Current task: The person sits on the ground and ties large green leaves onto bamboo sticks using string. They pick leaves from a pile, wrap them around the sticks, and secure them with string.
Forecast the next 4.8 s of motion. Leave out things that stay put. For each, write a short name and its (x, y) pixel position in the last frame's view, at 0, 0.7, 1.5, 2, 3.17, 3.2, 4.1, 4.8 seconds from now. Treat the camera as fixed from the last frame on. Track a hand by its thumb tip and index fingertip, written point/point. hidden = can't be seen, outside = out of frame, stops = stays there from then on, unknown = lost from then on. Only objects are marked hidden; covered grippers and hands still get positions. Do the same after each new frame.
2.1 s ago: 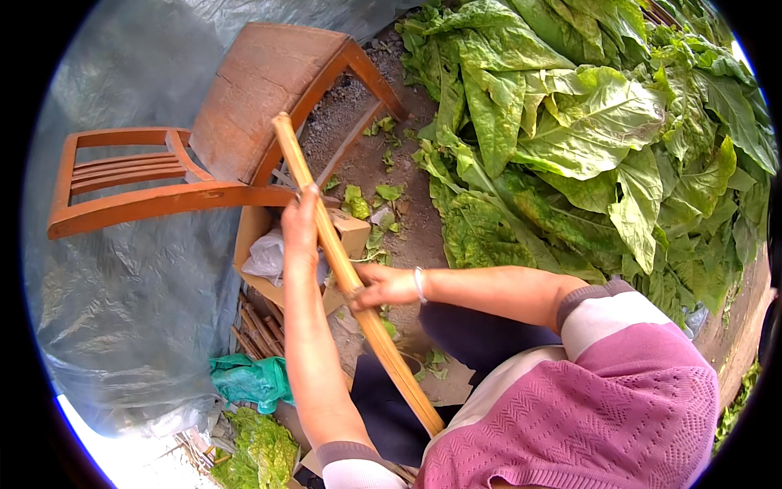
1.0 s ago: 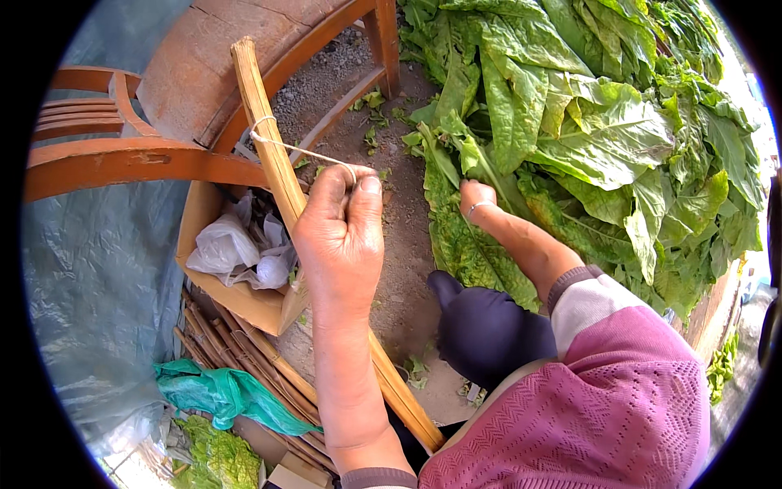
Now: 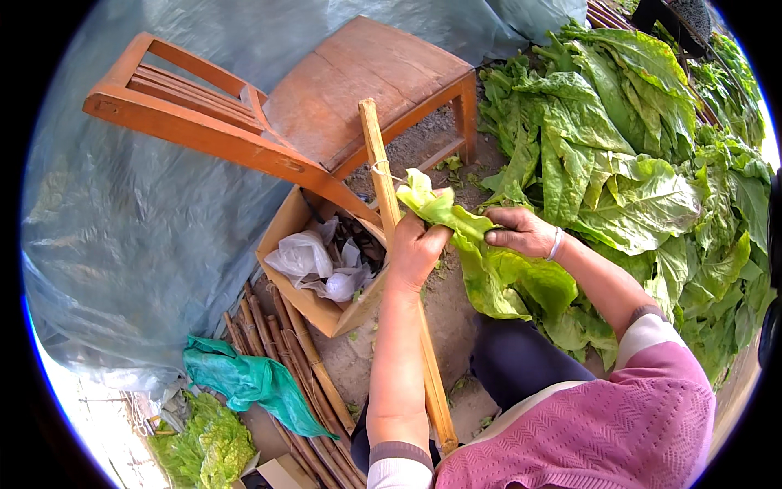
white string: (384, 174) (382, 173) (357, 243) (424, 200) (404, 193) (407, 193) (388, 182) hidden
bunch of green leaves: (483, 251) (458, 240) (410, 193) (380, 199) (380, 182) stops
bunch of green leaves: hidden hidden hidden hidden (501, 256) (503, 256) (459, 240) (441, 201)
left hand: (448, 223)/(451, 202) (454, 224)/(442, 204) (347, 183)/(347, 197) (473, 243)/(466, 244) (466, 237)/(450, 228) (468, 236)/(451, 227) (459, 219)/(441, 208) (370, 220)/(376, 226)
right hand: (490, 233)/(477, 218) (459, 257)/(443, 222) (407, 189)/(391, 179) (388, 199)/(386, 195) (530, 238)/(538, 227) (532, 241)/(540, 230) (454, 259)/(457, 214) (430, 197)/(423, 177)

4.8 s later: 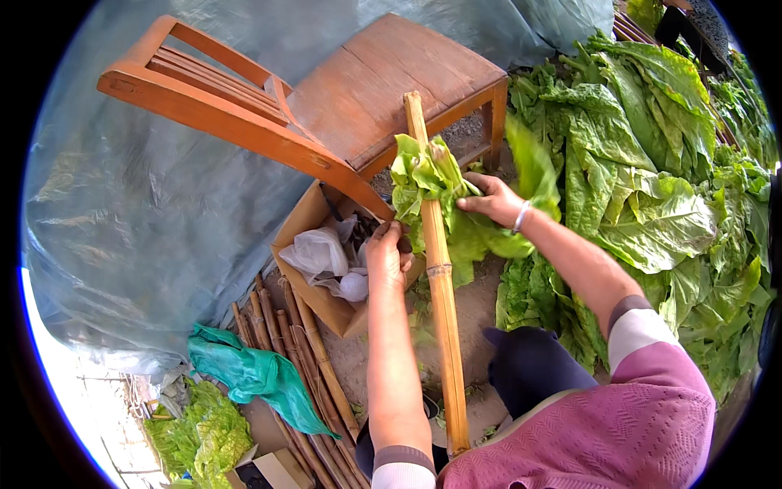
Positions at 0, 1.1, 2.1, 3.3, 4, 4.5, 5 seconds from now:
white string: hidden (450, 216) (450, 210) (417, 223) (436, 221) (449, 239) (450, 240)
bunch of green leaves: (470, 208) (446, 170) stops
bunch of green leaves: (532, 281) (534, 276) (505, 269) (510, 289) (477, 240) (453, 234) (453, 234)
left hand: (396, 223)/(401, 229) (478, 242)/(477, 244) (485, 238)/(476, 229) (431, 259)/(430, 253) (479, 241)/(480, 251) (495, 285)/(486, 288) (498, 281)/(488, 277)
right hand: (458, 203)/(451, 182) (550, 246)/(554, 236) (498, 259)/(490, 249) (492, 282)/(485, 270) (423, 222)/(422, 207) (473, 238)/(479, 220) (538, 248)/(544, 235)

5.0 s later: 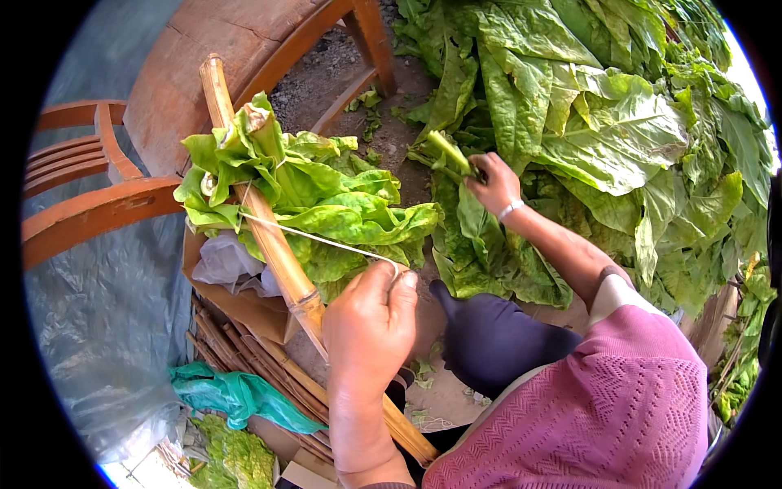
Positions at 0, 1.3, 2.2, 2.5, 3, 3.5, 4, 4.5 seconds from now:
white string: (324, 241) (299, 213) (258, 202) (287, 221) (334, 249) (343, 247) stops
bunch of green leaves: (483, 214) (451, 270) (303, 282) (314, 231) (341, 223) (369, 201) stops
bunch of green leaves: hidden hidden hidden hidden (482, 206) (470, 224) (470, 226) (454, 226)
left hand: (410, 281)/(396, 275) (403, 264)/(372, 220) (210, 212)/(223, 214) (267, 257)/(275, 256) (403, 286)/(410, 290) stops
right hand: (467, 183)/(470, 165) (473, 216)/(462, 204) (348, 211)/(319, 193) (312, 201)/(326, 147) (356, 185)/(350, 186) (450, 208)/(467, 192) (448, 200)/(466, 194) (446, 201)/(450, 195)

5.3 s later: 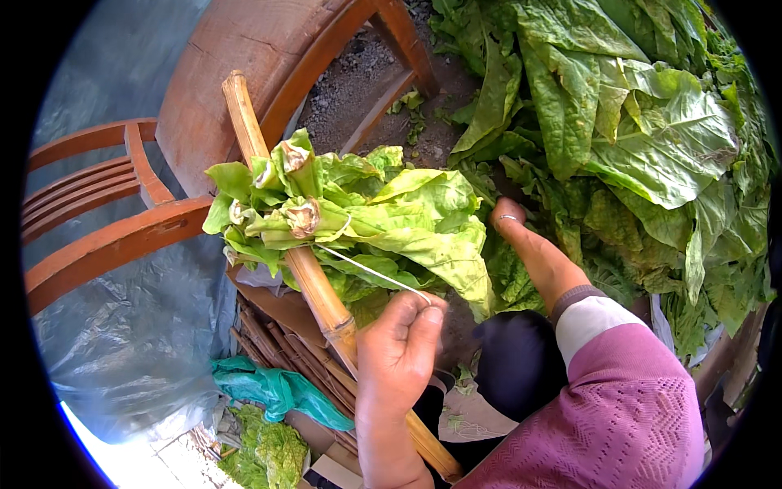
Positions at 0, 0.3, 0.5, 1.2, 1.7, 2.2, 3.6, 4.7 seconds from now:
white string: (373, 271) (364, 272) (375, 249) (327, 260) hidden hidden hidden (279, 406)
bunch of green leaves: (503, 244) (517, 229) (520, 258) (448, 342) (432, 407) (380, 437) (383, 303) (399, 271)
left hand: (432, 312)/(438, 309) (426, 306)/(432, 306) (446, 300)/(436, 275) (454, 318)/(421, 262) (407, 303)/(397, 273) (413, 343)/(389, 297) (329, 326)/(334, 331) (312, 327)/(323, 326)
right hand: (490, 216)/(499, 205) (522, 219)/(528, 197) (534, 277)/(535, 252) (483, 270)/(476, 232) (467, 331)/(448, 262) (446, 351)/(427, 260) (362, 280)/(348, 257) (350, 267)/(345, 254)

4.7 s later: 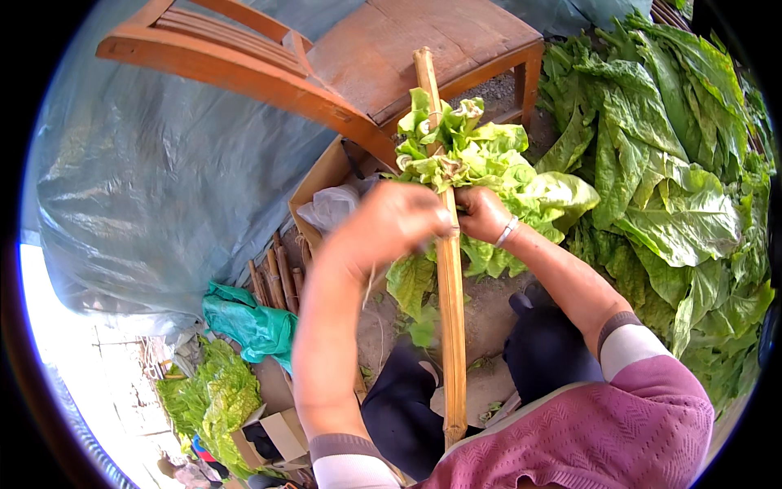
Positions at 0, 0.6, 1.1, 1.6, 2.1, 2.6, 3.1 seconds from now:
white string: (370, 281) (465, 220) (463, 227) (475, 216) (480, 211) (477, 198) (475, 209)
bunch of green leaves: (495, 153) (531, 162) (520, 176) stops
bunch of green leaves: hidden hidden (574, 225) (512, 262) (525, 261) (529, 255) (529, 232)
left hand: (454, 215)/(452, 223) (511, 258)/(501, 261) (513, 264)/(504, 269) (522, 256)/(512, 252) (525, 251)/(512, 251) (539, 250)/(520, 213) (535, 260)/(509, 237)
right hand: (448, 216)/(447, 206) (519, 199)/(532, 175) (572, 236)/(584, 225) (547, 266)/(549, 254) (571, 242)/(573, 236) (545, 233)/(537, 233) (548, 244)/(546, 200)

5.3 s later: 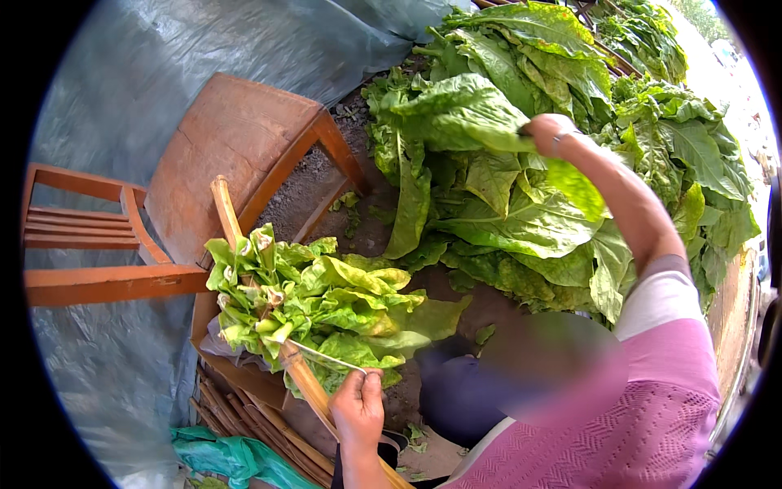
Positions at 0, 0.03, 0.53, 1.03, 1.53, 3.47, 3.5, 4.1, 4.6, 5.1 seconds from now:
white string: (328, 357) (327, 356) (328, 354) (327, 353) hidden (333, 455) (334, 455) hidden hidden hidden
large green leaf: (470, 116) (477, 121) (536, 187) (548, 189) (548, 189) hidden hidden hidden hidden hidden
bunch of green leaves: hidden hidden hidden (490, 247) (471, 272) (382, 352) (387, 355) (393, 319) (383, 379) (374, 351)
left hand: (371, 377)/(376, 378) (371, 377)/(376, 377) (370, 373)/(377, 375) (372, 371)/(378, 375) (353, 380)/(328, 357) (366, 366)/(348, 353) (365, 366)/(345, 351) (369, 374)/(352, 347) (364, 370)/(352, 347) (369, 366)/(342, 342)
right hand: (540, 144)/(523, 138) (554, 149)/(537, 143) (596, 236)/(579, 213) (509, 271)/(502, 258) (417, 390)/(409, 359) (435, 273)/(407, 264) (436, 286)/(408, 279) (440, 295)/(427, 287) (368, 404)/(328, 346) (367, 348)/(348, 319)

